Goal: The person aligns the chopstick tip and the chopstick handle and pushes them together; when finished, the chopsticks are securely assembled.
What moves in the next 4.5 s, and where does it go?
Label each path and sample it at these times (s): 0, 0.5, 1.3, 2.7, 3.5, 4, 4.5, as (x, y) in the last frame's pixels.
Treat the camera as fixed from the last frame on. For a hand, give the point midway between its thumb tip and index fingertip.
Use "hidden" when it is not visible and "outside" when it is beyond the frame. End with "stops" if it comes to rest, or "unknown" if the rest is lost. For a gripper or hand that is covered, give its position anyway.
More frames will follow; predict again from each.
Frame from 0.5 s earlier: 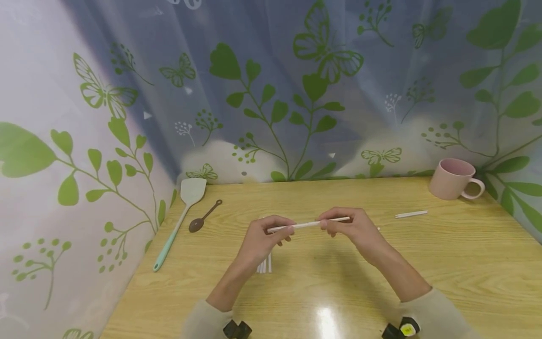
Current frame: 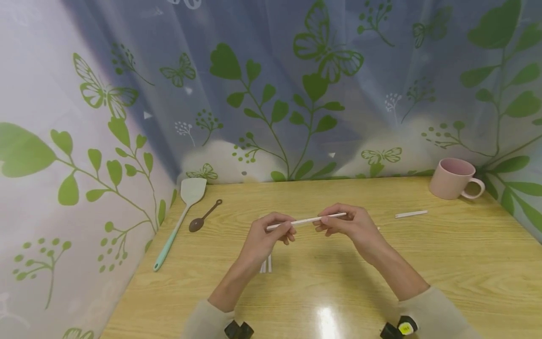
white chopstick handle: (286, 224) (289, 227) (290, 244) (274, 250) (272, 250) (274, 259) (274, 259)
white chopstick tip: (326, 218) (327, 218) (313, 216) (278, 226) (270, 229) stops
left hand: (292, 220) (294, 222) (282, 250) (275, 265) (277, 260) (288, 235) (318, 221)
right hand: (318, 215) (317, 215) (314, 207) (280, 216) (275, 220) (288, 218) (342, 213)

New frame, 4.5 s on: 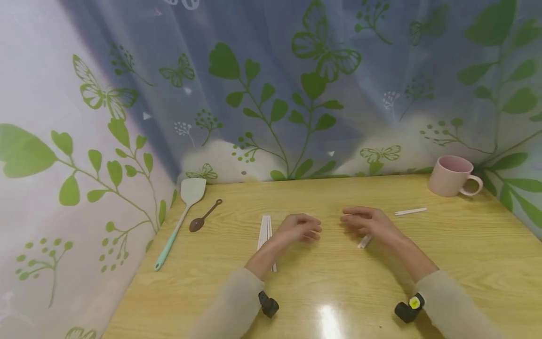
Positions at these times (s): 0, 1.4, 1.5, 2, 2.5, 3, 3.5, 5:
white chopstick handle: (362, 242) (364, 233) (365, 232) (363, 229) (358, 222) (342, 220) (310, 221) (278, 233)
white chopstick tip: (412, 212) (411, 218) (414, 220) (415, 223) (405, 209) (391, 205) (367, 208) (319, 228)
left hand: (317, 220) (358, 229) (358, 229) (356, 230) (350, 223) (337, 219) (314, 219) (286, 230)
right hand: (341, 211) (407, 212) (407, 215) (408, 219) (398, 208) (385, 201) (362, 204) (313, 226)

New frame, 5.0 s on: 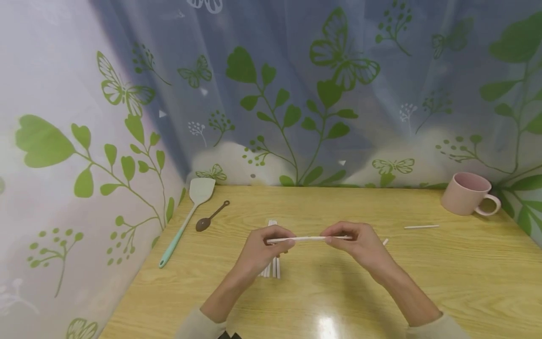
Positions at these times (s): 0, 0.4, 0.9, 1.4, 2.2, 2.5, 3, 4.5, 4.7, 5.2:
white chopstick handle: (287, 239) (289, 240) (291, 239) (292, 247) (294, 258) (295, 264) (293, 265) (278, 260) stops
white chopstick tip: (329, 237) (327, 233) (330, 233) (327, 237) (318, 229) (310, 229) (299, 231) (277, 231) stops
left hand: (294, 236) (295, 236) (298, 235) (297, 238) (286, 256) (289, 264) (289, 268) (287, 270) (287, 272) (304, 253)
right hand: (321, 234) (318, 229) (316, 232) (318, 233) (323, 216) (313, 214) (299, 216) (282, 234) (282, 237) (312, 230)

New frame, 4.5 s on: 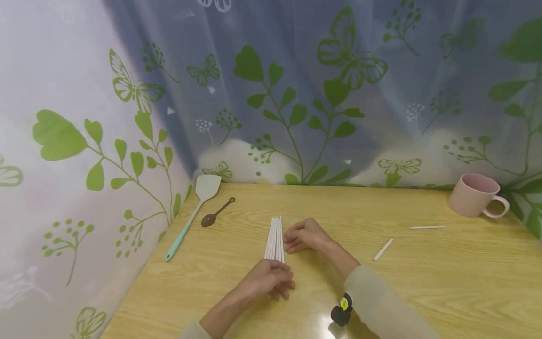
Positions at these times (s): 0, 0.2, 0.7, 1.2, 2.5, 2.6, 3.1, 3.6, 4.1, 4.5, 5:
white chopstick handle: (384, 250) (384, 250) (384, 250) (384, 250) (387, 245) (389, 246) (387, 240) (369, 235) (344, 230) (324, 226) (304, 222)
white chopstick tip: (428, 227) (428, 227) (428, 227) (428, 227) (426, 227) (426, 228) (424, 227) (408, 225) (383, 221) (366, 219) (347, 222)
left hand: (291, 267) (291, 269) (309, 251) (339, 231) (375, 247) (374, 247) (373, 241) (360, 234) (342, 229) (323, 226) (306, 221)
right hand: (286, 231) (286, 234) (317, 228) (370, 222) (426, 228) (427, 230) (422, 228) (405, 220) (375, 218) (359, 217) (343, 220)

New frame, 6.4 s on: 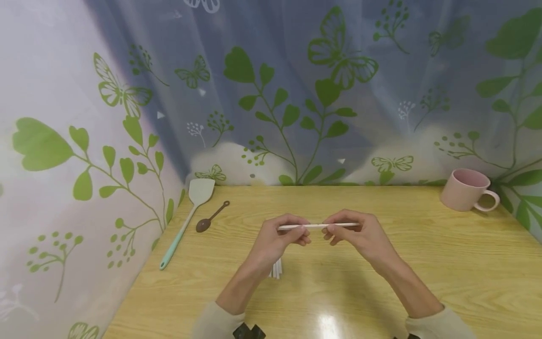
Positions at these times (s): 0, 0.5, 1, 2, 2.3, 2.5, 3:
white chopstick handle: (299, 227) (298, 225) (293, 241) (291, 253) (288, 255) (286, 255) hidden
white chopstick tip: (338, 224) (336, 222) (322, 218) (297, 224) (293, 226) (291, 226) hidden
left hand: (306, 224) (303, 221) (289, 239) (287, 256) stops
right hand: (324, 223) (328, 220) (320, 210) (296, 214) (293, 215) (291, 215) unknown

